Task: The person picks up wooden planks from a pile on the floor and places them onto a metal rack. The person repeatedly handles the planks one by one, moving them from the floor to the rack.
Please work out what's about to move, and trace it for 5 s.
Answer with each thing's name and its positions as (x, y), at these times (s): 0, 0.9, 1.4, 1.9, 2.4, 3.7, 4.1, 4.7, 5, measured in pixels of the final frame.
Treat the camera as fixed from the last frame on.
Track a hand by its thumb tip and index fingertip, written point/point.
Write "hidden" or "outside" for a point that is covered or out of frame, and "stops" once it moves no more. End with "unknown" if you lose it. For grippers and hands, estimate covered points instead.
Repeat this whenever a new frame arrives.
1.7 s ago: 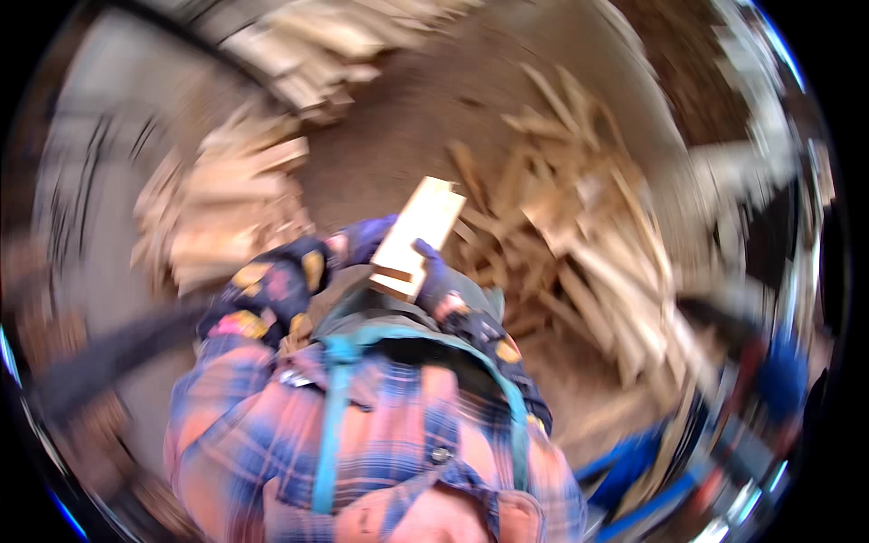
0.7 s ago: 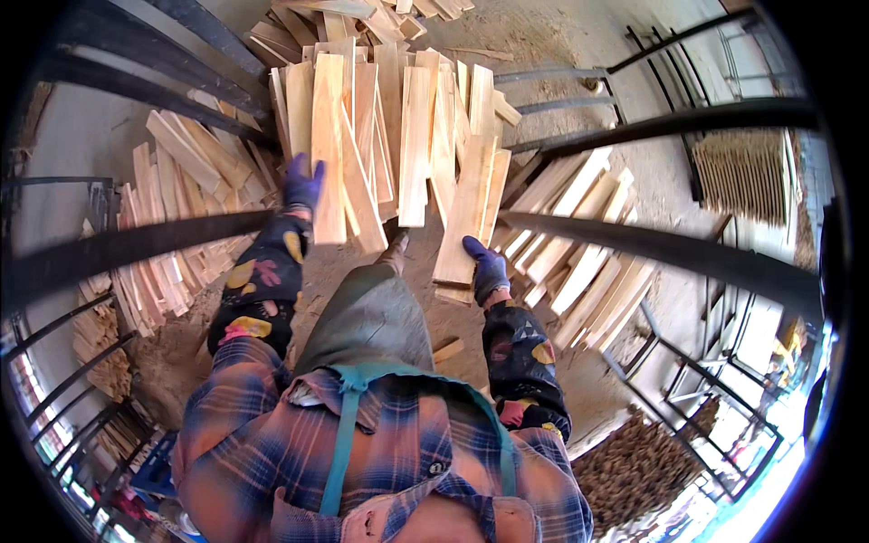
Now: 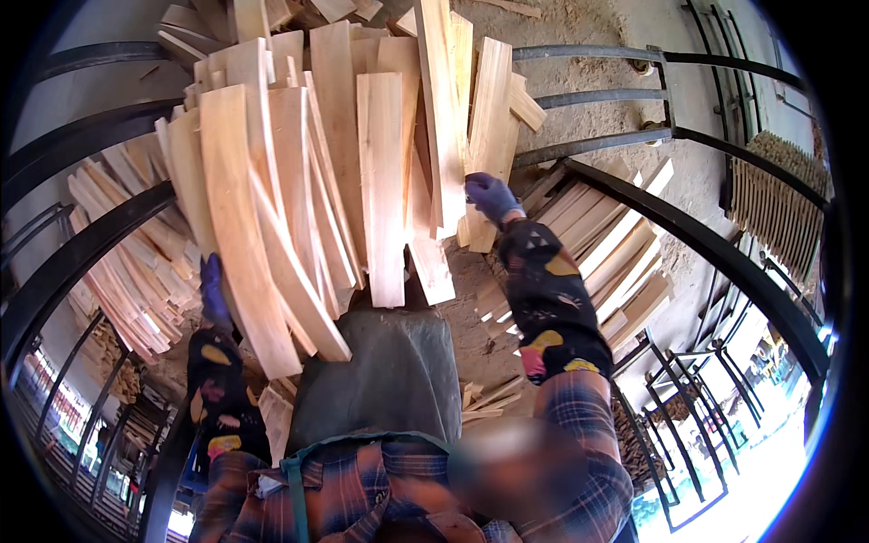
small bundle of pale planks: (489, 147) (501, 147) (513, 126) (492, 114) (493, 109) hidden hidden hidden hidden
large stack of pale planks: (326, 183) (326, 183) (338, 178) (340, 165) (362, 179) (387, 175) (333, 181) (333, 181) hidden
left hand: (212, 259)/(221, 251) (196, 277)/(213, 260) (208, 280)/(225, 265) (322, 247)/(266, 214) (256, 192)/(226, 189) (412, 207)/(342, 164) (328, 298)/(338, 288) (379, 363)/(377, 359) (431, 412)/(429, 413)
right hand: (467, 183)/(468, 178) (507, 159)/(514, 150) (514, 113)/(520, 117) (494, 96)/(497, 101) (473, 118)/(465, 121) (491, 257)/(472, 247) (386, 374)/(378, 363) (300, 430)/(298, 424) (278, 457)/(283, 446)

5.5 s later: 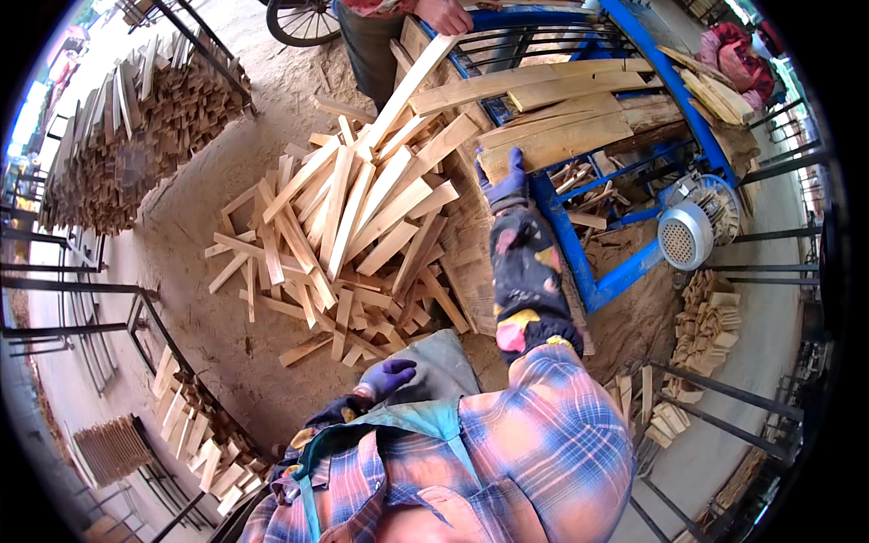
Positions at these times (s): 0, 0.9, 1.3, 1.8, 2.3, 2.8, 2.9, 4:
wide pale plank: (557, 143) (310, 345) (310, 306) (321, 317) (311, 322) (318, 315) (318, 312) (378, 340)
brown bark-faced plank: (652, 115) (652, 115) (652, 115) (483, 191) (540, 315) (556, 495) (556, 495) hidden
wide pale plank: hidden hidden hidden hidden hidden (536, 137) (536, 137) (390, 292)
left hand: (410, 370)/(410, 363) (331, 336)/(339, 332) (332, 321)/(336, 315) (340, 319)/(342, 317) (321, 326)/(319, 320) (316, 311)/(317, 307) (316, 315)/(317, 310) (368, 310)/(374, 293)
right hand: (519, 149)/(498, 142) (325, 350)/(316, 356) (454, 204)/(442, 203) (452, 197)/(442, 187) (471, 302)/(470, 294) (537, 340)/(521, 328) (532, 322)/(513, 309) (384, 357)/(393, 363)

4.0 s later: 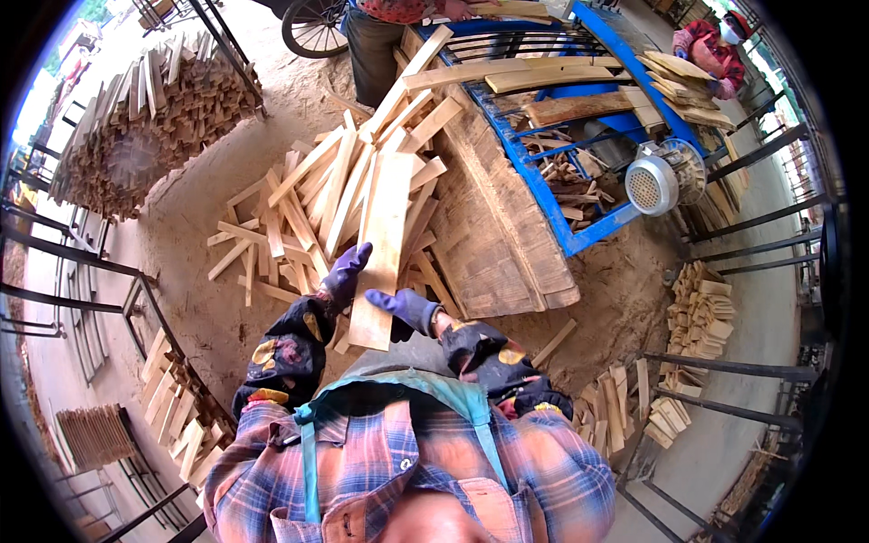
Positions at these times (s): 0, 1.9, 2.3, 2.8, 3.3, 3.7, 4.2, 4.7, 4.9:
wide pale plank: (367, 251) (331, 332) (333, 333) (308, 193) (360, 184) (307, 256) (315, 424) outside hidden
wide pale plank: (382, 250) (338, 328) (339, 326) (320, 195) (371, 196) (328, 251) (316, 401) outside hidden
wide pale plank: hidden (614, 118) (614, 118) (614, 118) (496, 125) (419, 161) (271, 472) outside hidden
left hand: (360, 253)/(366, 246) (332, 320)/(339, 325) (330, 322)/(339, 322) (330, 228)/(320, 214) (372, 213)/(360, 199) (322, 265)/(311, 257) (309, 421)/(313, 417) outside/(320, 541) (338, 446)/(347, 442)
right hand: (372, 293)/(381, 308) (545, 333)/(538, 326) (486, 197)/(471, 198) (518, 156)/(493, 160) (466, 144)/(460, 149) (408, 163)/(399, 168) (308, 418)/(317, 412) (298, 517)/(301, 512) (324, 363)/(330, 367)

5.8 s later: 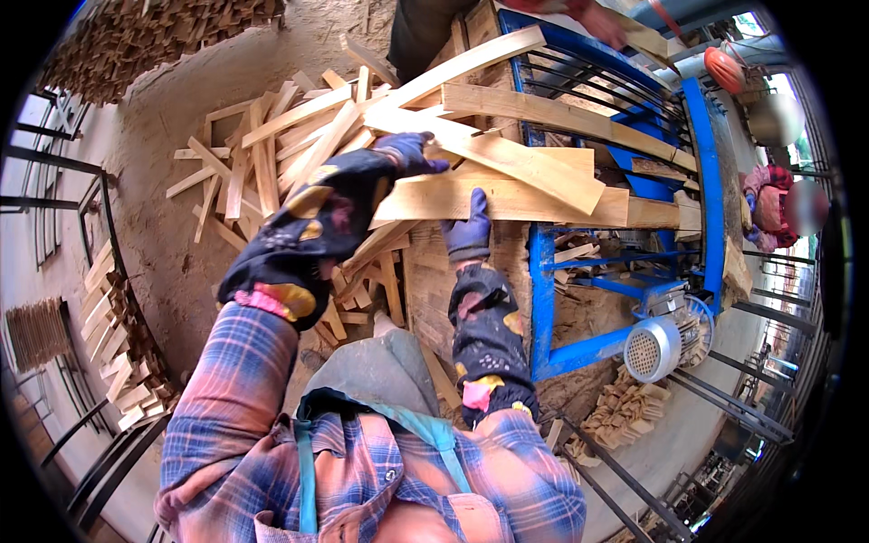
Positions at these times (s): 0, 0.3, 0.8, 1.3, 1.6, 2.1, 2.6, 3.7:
wide yellowish plank: (500, 201) (505, 195) (445, 251) (510, 221) (515, 303) (451, 358) (405, 464) (485, 362)
narrow pale slat: (489, 152) (487, 149) (469, 171) (398, 35) (433, 66) stops
orange-brown plank: (638, 213) (638, 213) (638, 213) (638, 213) (516, 246) (464, 452) outside hidden
long tan plank: hidden hidden hidden (681, 249) (681, 249) (681, 249) (681, 249) (637, 256)
left hand: (442, 165)/(424, 132) (442, 180)/(429, 138) (420, 214)/(418, 168) (465, 121)/(462, 105) (470, 217)/(453, 211) (398, 275)/(392, 271) (512, 501)/(537, 482) (564, 223)/(583, 170)
right hand: (468, 195)/(459, 187) (442, 201)/(439, 195) (408, 264)/(407, 254) (443, 243)/(440, 232) (476, 294)/(472, 286) (382, 314)/(385, 303) (378, 394)/(385, 383) (407, 330)/(411, 319)

